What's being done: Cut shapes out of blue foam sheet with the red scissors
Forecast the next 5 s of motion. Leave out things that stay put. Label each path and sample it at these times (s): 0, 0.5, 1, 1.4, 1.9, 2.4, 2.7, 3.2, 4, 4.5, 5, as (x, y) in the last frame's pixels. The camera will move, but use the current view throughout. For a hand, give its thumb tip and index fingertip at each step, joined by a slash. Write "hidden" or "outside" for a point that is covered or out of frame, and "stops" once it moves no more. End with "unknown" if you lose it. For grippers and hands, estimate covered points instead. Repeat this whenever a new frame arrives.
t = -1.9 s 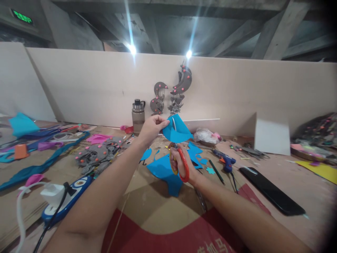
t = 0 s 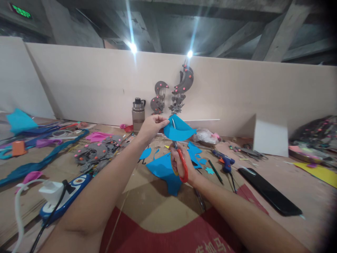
blue foam crescent piece: (179, 130) (180, 130) (182, 131) (181, 132) (183, 132) (183, 133) (183, 134) (182, 135) (185, 135) stops
left hand: (172, 121)/(168, 123) (172, 122)/(168, 124) (173, 124)/(169, 125) (173, 123)/(169, 125) (173, 124)/(169, 126) (175, 125)/(170, 127) (174, 125)/(171, 127) (172, 124)/(169, 126) (174, 126)/(171, 129) stops

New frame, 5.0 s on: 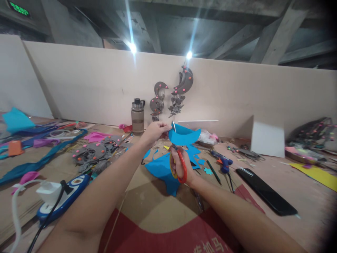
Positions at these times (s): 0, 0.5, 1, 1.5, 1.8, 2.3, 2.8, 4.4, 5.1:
red and yellow handled scissors: (176, 150) (176, 150) (173, 148) (174, 149) (175, 150) (176, 150) (176, 152) (210, 144) (207, 154)
blue foam crescent piece: (183, 137) (182, 136) (160, 134) (159, 136) (159, 137) (141, 151) (146, 152) stops
large blue foam sheet: (165, 171) (165, 171) (165, 171) (165, 171) (165, 171) (165, 171) (165, 171) (173, 168) (169, 158)
left hand: (176, 127)/(170, 130) (173, 126)/(167, 129) (168, 125)/(164, 128) (168, 127)/(164, 129) (164, 125)/(161, 127) (138, 141)/(135, 138) (138, 137)/(135, 136) (166, 173)/(167, 160) (162, 149)/(158, 147)
right hand: (170, 146)/(171, 153) (169, 146)/(172, 160) (167, 151)/(172, 158) unknown

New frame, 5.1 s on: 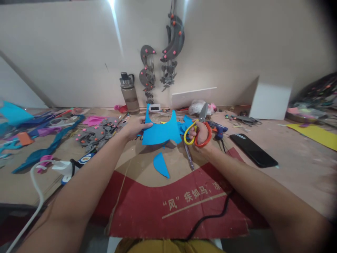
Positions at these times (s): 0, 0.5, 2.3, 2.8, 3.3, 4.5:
red and yellow handled scissors: (200, 124) (193, 119) (187, 90) (183, 91) (171, 98) (158, 110)
large blue foam sheet: (162, 132) (158, 104) (155, 86) (146, 79) (128, 75) (115, 76)
left hand: (156, 125)/(153, 124) (149, 108)/(147, 107) (162, 96)/(158, 105) (154, 85)/(151, 94) (135, 75)/(132, 89) (135, 75)/(135, 87)
right hand: (195, 118)/(194, 122) (183, 117)/(188, 117) (170, 93)/(174, 89) (172, 88)/(175, 93) (158, 107)/(163, 95) (153, 107)/(155, 115)

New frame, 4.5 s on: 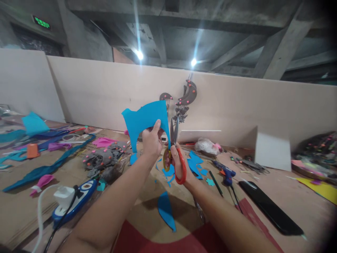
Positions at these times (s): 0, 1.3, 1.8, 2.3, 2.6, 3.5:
red and yellow handled scissors: (174, 148) (187, 146) (197, 139) (203, 134) stops
large blue foam sheet: (147, 118) (139, 118) (166, 124) (182, 124) (163, 136) (161, 137)
left hand: (162, 118)/(158, 125) (152, 116)/(150, 123) (181, 129)/(178, 136) (191, 147)/(186, 141) (168, 129)/(163, 126) (167, 129)/(161, 128)
right hand: (171, 145)/(169, 151) (176, 143)/(181, 141) (184, 139)/(189, 133) (191, 137)/(195, 126) (186, 141)/(186, 130) (189, 138)/(192, 127)

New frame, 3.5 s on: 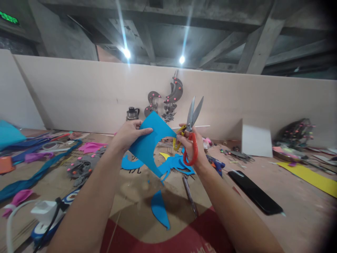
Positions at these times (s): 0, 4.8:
red and yellow handled scissors: (189, 131) (175, 139)
large blue foam sheet: (150, 137) (141, 128)
left hand: (155, 128)/(149, 128) (143, 118)/(141, 121)
right hand: (177, 136)/(179, 125) (167, 137)/(165, 138)

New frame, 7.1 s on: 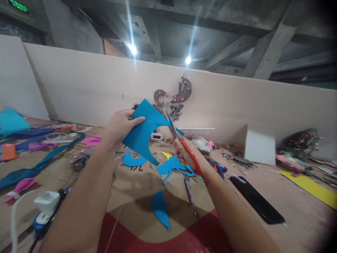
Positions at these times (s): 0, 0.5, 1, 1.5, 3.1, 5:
red and yellow handled scissors: hidden (177, 139) (178, 140) (178, 140) (190, 134) (197, 133)

